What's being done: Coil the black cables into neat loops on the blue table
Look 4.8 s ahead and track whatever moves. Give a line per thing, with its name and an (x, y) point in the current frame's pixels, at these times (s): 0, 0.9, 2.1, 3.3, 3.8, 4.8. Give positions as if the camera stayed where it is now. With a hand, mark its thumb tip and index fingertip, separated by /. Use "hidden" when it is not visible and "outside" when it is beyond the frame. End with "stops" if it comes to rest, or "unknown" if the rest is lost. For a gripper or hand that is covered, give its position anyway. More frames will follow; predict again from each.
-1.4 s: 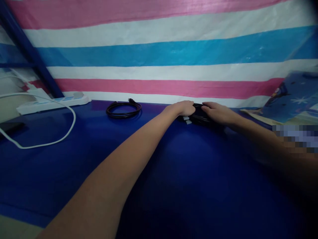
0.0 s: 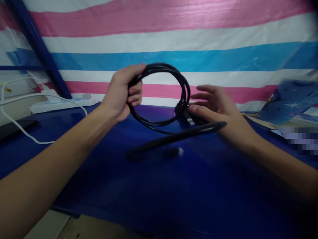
black HDMI cable: (159, 103) (169, 129) (179, 141) (203, 124) (199, 133) (202, 156)
left hand: (145, 63)/(134, 77) (163, 103)/(164, 102) (165, 116)/(172, 110) (181, 123)/(188, 122) (171, 122)/(182, 114) (188, 115)/(181, 130)
right hand: (190, 106)/(194, 88) (193, 102)/(179, 111) (177, 116)/(179, 135) (169, 139)/(161, 129) (183, 123)/(176, 118) (175, 138)/(170, 135)

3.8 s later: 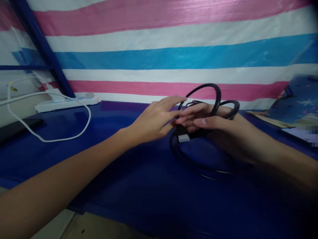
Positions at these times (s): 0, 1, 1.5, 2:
black HDMI cable: (205, 131) (209, 155) (218, 154) (167, 124)
left hand: (176, 120)/(188, 112) (195, 112)/(187, 129) (216, 120)/(198, 150) (182, 87)/(154, 111)
right hand: (190, 121)/(182, 115) (181, 136)/(176, 134) (185, 145)/(175, 152) (189, 126)/(197, 132)

